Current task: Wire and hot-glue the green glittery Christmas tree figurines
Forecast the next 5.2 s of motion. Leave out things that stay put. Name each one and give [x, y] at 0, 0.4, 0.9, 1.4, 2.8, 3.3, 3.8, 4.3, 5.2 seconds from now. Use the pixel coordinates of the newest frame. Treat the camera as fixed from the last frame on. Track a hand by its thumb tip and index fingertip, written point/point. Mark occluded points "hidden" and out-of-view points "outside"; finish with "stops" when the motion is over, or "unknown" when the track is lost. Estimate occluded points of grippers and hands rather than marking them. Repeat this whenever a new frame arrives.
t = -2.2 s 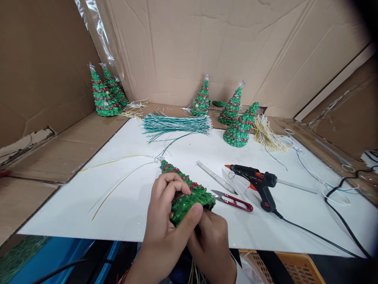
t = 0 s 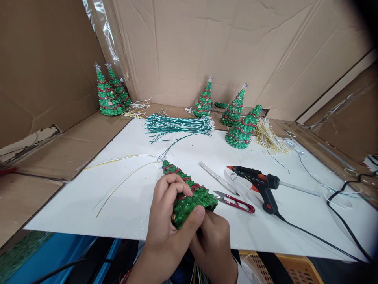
green Christmas tree figurine with red garland: [189, 195] [189, 195] [189, 194] [178, 198] [189, 202] [186, 205] [189, 202] [190, 201] [192, 196]
left hand: [198, 201]/[193, 199] [198, 200]/[193, 200] [199, 199]/[194, 199] [173, 208]/[168, 197] [187, 238]/[181, 210] [181, 263]/[170, 227] [190, 247]/[180, 210] [164, 190]/[167, 180] unknown
right hand: [193, 215]/[188, 227] [192, 215]/[187, 225] [192, 215]/[187, 224] [204, 216]/[209, 213] [210, 226]/[217, 200] [211, 229]/[207, 204] [207, 223]/[211, 196] [211, 218]/[213, 194] unknown

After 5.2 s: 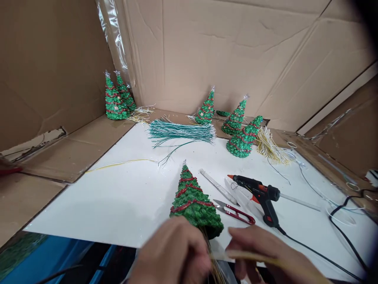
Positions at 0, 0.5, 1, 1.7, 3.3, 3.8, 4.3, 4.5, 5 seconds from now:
yellow and white wire pair: hidden hidden [275, 172] [274, 152] [209, 195] [203, 203] [199, 197] hidden hidden

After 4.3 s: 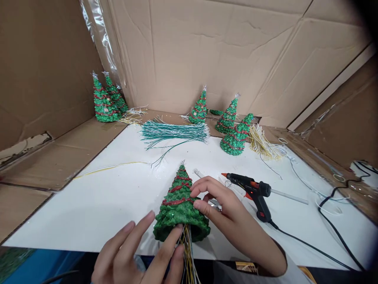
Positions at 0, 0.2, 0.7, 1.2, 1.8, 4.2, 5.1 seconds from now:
black and orange hot glue gun: [252, 189] [252, 189] [252, 189] [252, 189] [257, 219] [257, 186] [257, 186]
left hand: [163, 235]/[168, 230] [184, 221]/[184, 225] [186, 217]/[192, 226] [183, 217]/[187, 232] [183, 216]/[187, 228] stops
right hand: [193, 199]/[192, 202] [193, 200]/[196, 209] [211, 195]/[205, 199] [252, 201]/[261, 194] [235, 218]/[252, 233] unknown

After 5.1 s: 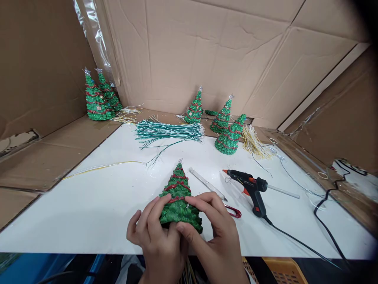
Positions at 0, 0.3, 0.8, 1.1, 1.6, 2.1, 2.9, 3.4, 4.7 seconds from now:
left hand: [177, 217]/[182, 226] [175, 216]/[183, 217] [177, 215]/[184, 222] [178, 215]/[186, 209] [178, 214]/[185, 203] [180, 214]/[182, 197] [176, 213]/[174, 195] [179, 217]/[183, 204] [179, 215]/[170, 194]
right hand: [184, 217]/[182, 200] [184, 220]/[183, 201] [184, 219]/[183, 200] [185, 219]/[185, 201] [187, 217]/[186, 201] [183, 217]/[187, 202] [185, 216]/[185, 201] [182, 216]/[191, 209] [181, 213]/[190, 204]

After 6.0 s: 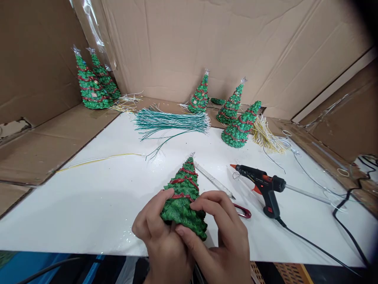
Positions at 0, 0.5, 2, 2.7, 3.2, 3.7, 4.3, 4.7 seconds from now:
translucent white stick tool: [214, 180] [214, 180] [217, 180] [245, 174] [241, 172] [233, 167] [236, 171] [236, 171]
left hand: [181, 211]/[171, 190] [180, 211]/[176, 192] [181, 214]/[187, 213] [183, 212]/[189, 213] [183, 213]/[191, 210] [187, 214]/[193, 207] [190, 215]/[193, 211] [190, 216]/[192, 208]
right hand: [183, 223]/[190, 212] [183, 221]/[193, 205] [232, 195]/[227, 191] [210, 191]/[218, 178] [207, 186]/[200, 191] [207, 180]/[199, 203] [207, 184]/[199, 207] [206, 183]/[197, 206]

